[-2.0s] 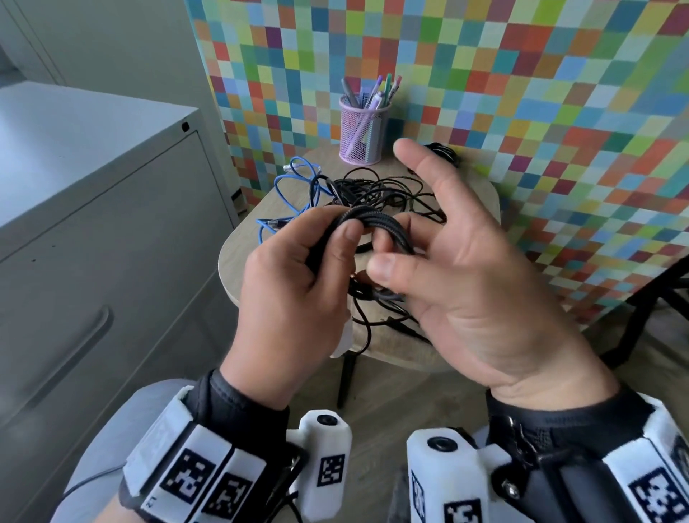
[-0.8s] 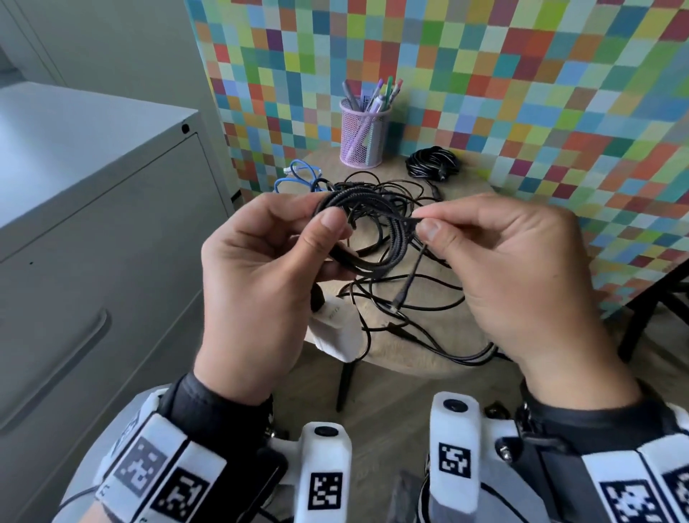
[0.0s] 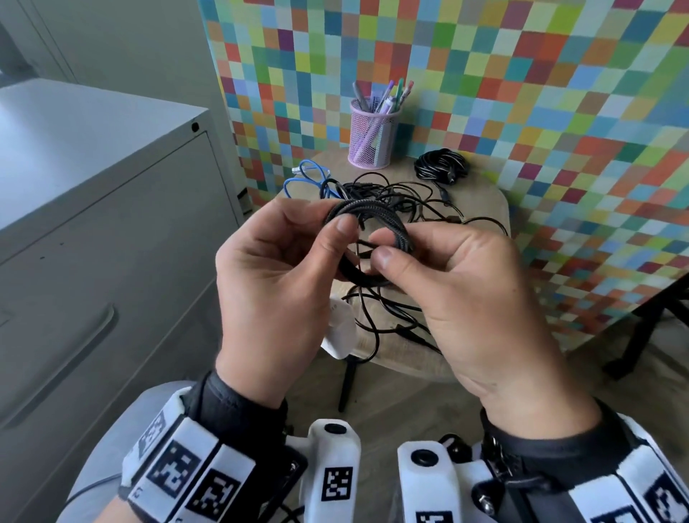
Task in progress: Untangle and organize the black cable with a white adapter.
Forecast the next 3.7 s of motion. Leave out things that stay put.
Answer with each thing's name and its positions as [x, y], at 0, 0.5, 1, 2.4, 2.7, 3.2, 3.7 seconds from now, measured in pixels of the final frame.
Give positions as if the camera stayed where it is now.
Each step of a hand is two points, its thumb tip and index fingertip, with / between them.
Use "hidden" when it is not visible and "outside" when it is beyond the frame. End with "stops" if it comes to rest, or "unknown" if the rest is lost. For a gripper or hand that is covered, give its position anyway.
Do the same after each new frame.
black braided cable with white adapter: [364, 248] [384, 261] [376, 257] [377, 242] [378, 245] [391, 259] [386, 251]
left hand: [351, 224]/[343, 227] [369, 231]/[365, 227] [355, 222]/[349, 223] [356, 219]/[347, 217] [343, 219]/[346, 221] [368, 230]/[367, 238] [360, 227]/[361, 229]
right hand: [375, 254]/[367, 247] [361, 275]/[392, 297] [391, 278]/[379, 234] [400, 247]/[418, 211] [403, 257]/[410, 215] [416, 272]/[408, 195] [408, 244]/[406, 204]

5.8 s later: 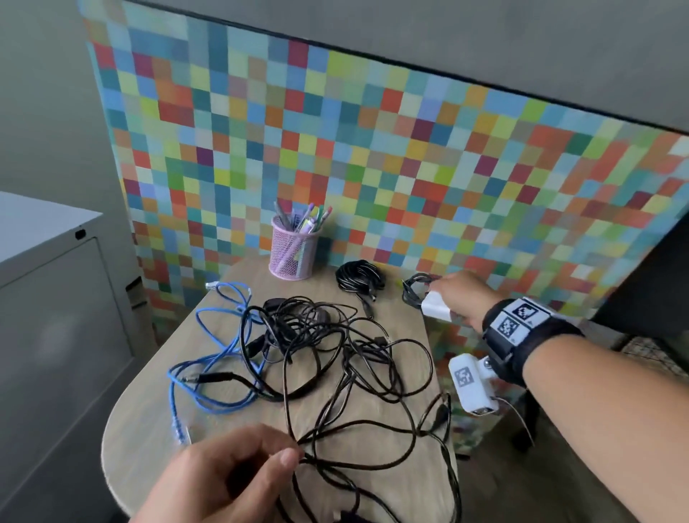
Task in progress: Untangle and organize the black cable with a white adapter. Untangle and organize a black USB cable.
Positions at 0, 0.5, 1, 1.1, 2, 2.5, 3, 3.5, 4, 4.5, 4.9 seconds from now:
black braided cable with white adapter: [425, 297] [405, 296] stops
black USB cable: [361, 458] [361, 458] [361, 458] [361, 458] [357, 470] [339, 450] [362, 394] [325, 377] [330, 378] [305, 375] [337, 411]
right hand: [434, 287]/[434, 296] [417, 289]/[417, 291] [407, 299]/[411, 287] [410, 283]/[414, 277] outside/[418, 485] [396, 494]/[403, 495] [509, 340]/[501, 364] [476, 362]/[482, 375] [478, 356]/[476, 333] [405, 401]/[400, 413] [419, 383]/[403, 402]

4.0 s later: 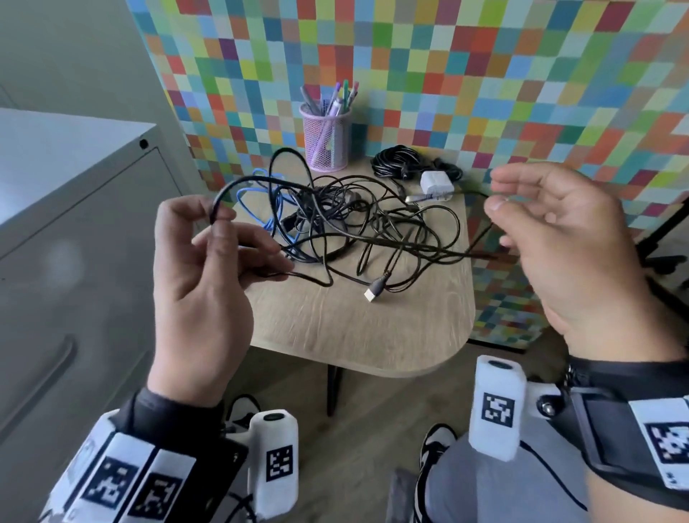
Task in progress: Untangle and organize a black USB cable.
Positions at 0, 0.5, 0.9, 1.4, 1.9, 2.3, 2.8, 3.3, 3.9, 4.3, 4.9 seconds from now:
black USB cable: [350, 237] [326, 234] [361, 269] [345, 266] [336, 260] [346, 271] [337, 281] [338, 284] [336, 287] [354, 280] [351, 290]
left hand: [217, 216]/[220, 220] [211, 214]/[210, 211] [296, 267]/[292, 203] [327, 267]/[333, 269] [284, 239]/[304, 263] [315, 270]/[332, 258] [317, 251]/[326, 269] [333, 262]/[334, 272] [324, 262]/[335, 267] [347, 288]/[349, 284] [356, 318]/[349, 322]
right hand: [491, 195]/[493, 173] [418, 251]/[411, 259] [428, 228]/[410, 244] [383, 262]/[381, 241] [459, 219]/[442, 214] [398, 234]/[389, 223] [380, 253]/[367, 216] [356, 257]/[366, 262] [346, 261]/[354, 266] [416, 226]/[407, 241] [356, 338]/[342, 307]

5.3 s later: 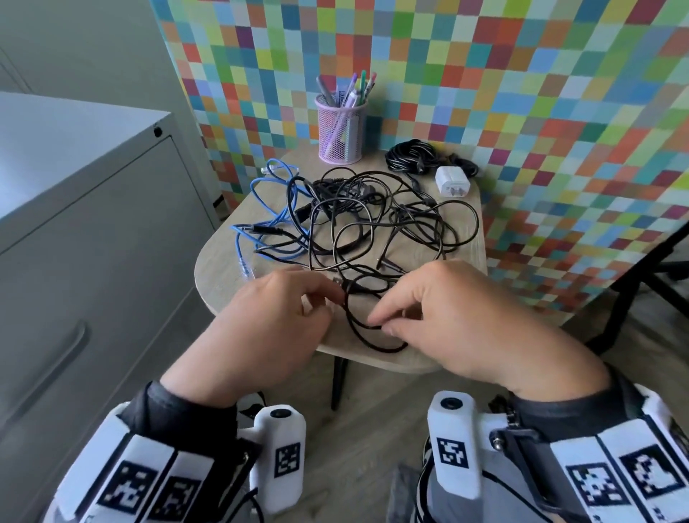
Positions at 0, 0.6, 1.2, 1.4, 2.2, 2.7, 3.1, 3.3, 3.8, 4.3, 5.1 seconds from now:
black USB cable: [361, 297] [383, 295] [338, 257] [337, 258] [353, 257] [358, 295] [370, 274] [377, 285] [397, 304] [396, 332] [384, 301]
left hand: [327, 305]/[352, 298] [372, 297]/[393, 243] [227, 203]/[248, 204] [239, 201]/[264, 203] [272, 215]/[298, 268] [353, 261]/[346, 291] [271, 223]/[278, 244] [276, 247]/[263, 204] [363, 296]/[365, 314] [360, 256]/[378, 241] [219, 190]/[249, 211]
right hand: [377, 324]/[357, 320] [394, 232]/[380, 273] [451, 222]/[437, 248] [413, 242]/[407, 240] [405, 241]/[409, 211] [401, 259]/[376, 245] [503, 191]/[480, 171] [482, 197]/[452, 173] [461, 205]/[424, 187] [349, 290]/[345, 279] [455, 219]/[478, 164]

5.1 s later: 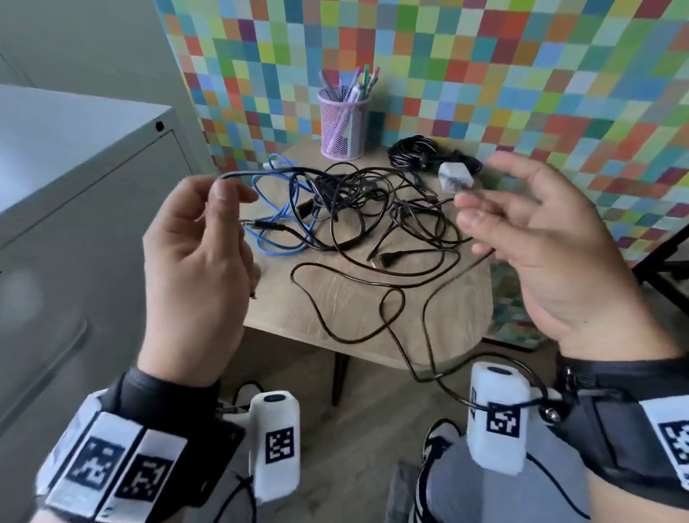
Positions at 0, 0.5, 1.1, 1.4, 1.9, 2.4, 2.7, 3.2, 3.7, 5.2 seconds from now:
black USB cable: [385, 297] [381, 338] [346, 331] [343, 376] [405, 321] [342, 296] [330, 258] [366, 282] [364, 306] [358, 249]
left hand: [220, 184]/[251, 204] [315, 223]/[344, 267] [257, 197]/[313, 188] [350, 244]/[390, 250] [368, 281]/[373, 343] [332, 223]/[380, 226] [324, 229]/[364, 200] [361, 272]/[366, 283] [347, 293]/[339, 342] [359, 255]/[380, 249]
right hand: [458, 215]/[482, 159] [364, 255]/[333, 249] [351, 283]/[340, 305] [337, 327]/[359, 349] [399, 274]/[402, 273] [373, 247]/[361, 265] [326, 314]/[342, 344] [352, 326]/[369, 348] [366, 286]/[369, 289] [365, 303]/[347, 325]

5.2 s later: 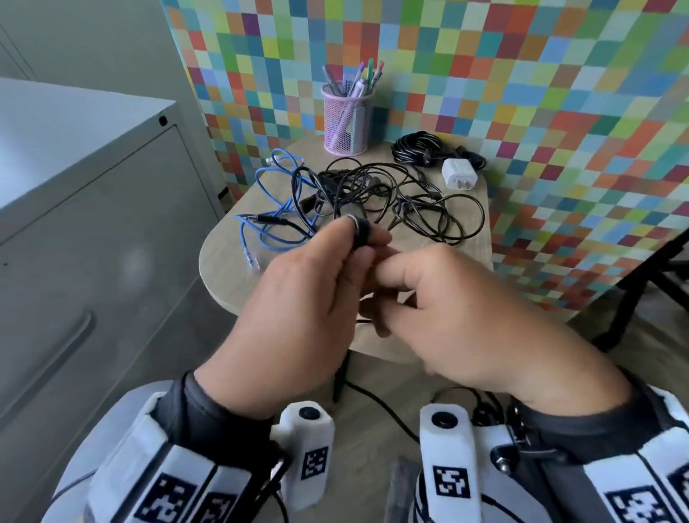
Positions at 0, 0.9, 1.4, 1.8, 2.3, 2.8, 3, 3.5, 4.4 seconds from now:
black USB cable: [361, 243] [396, 301] [351, 270] [346, 249] [316, 248] [302, 253] [310, 251] [370, 283] [310, 212]
left hand: [362, 249]/[382, 244] [416, 296]/[376, 318] [366, 243]/[350, 277] [327, 218]/[332, 267] [299, 212]/[332, 230] [278, 195]/[326, 191] [299, 205]/[339, 196] [357, 265]/[381, 309] [314, 217]/[343, 228]
right hand: [368, 297]/[349, 319] [421, 199]/[400, 193] [422, 211]/[404, 204] [398, 238]/[383, 248] [381, 251]/[355, 264] [331, 299]/[360, 327] [332, 297]/[365, 334] [434, 244]/[436, 245] [317, 342]/[363, 359]

